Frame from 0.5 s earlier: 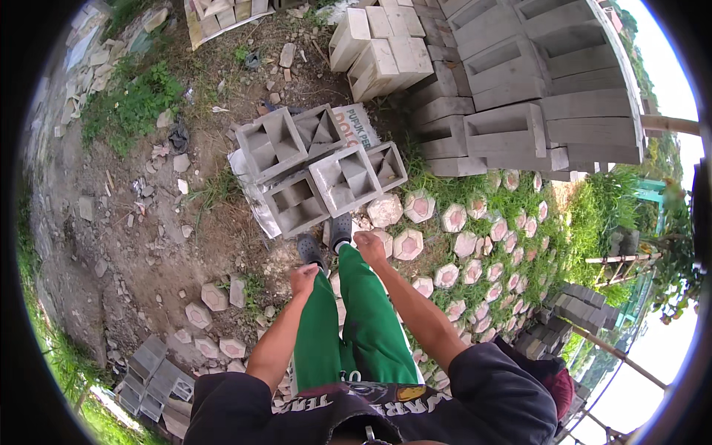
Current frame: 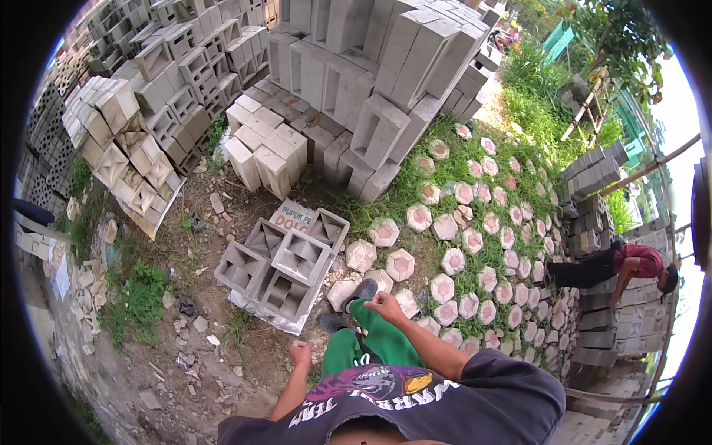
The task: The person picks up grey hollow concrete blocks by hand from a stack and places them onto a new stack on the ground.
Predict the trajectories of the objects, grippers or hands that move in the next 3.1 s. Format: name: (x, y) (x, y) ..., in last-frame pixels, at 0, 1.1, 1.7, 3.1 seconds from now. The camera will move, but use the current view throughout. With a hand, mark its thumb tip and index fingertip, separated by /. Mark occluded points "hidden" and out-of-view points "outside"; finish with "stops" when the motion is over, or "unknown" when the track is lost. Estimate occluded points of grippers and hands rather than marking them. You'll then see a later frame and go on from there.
left hand: (313, 341)/(308, 344) (449, 217)/(443, 228) (520, 202)/(516, 208) (589, 233)/(586, 228)
right hand: (367, 304)/(376, 306) (482, 279)/(475, 281) (523, 257)/(520, 262) (593, 263)/(589, 262)

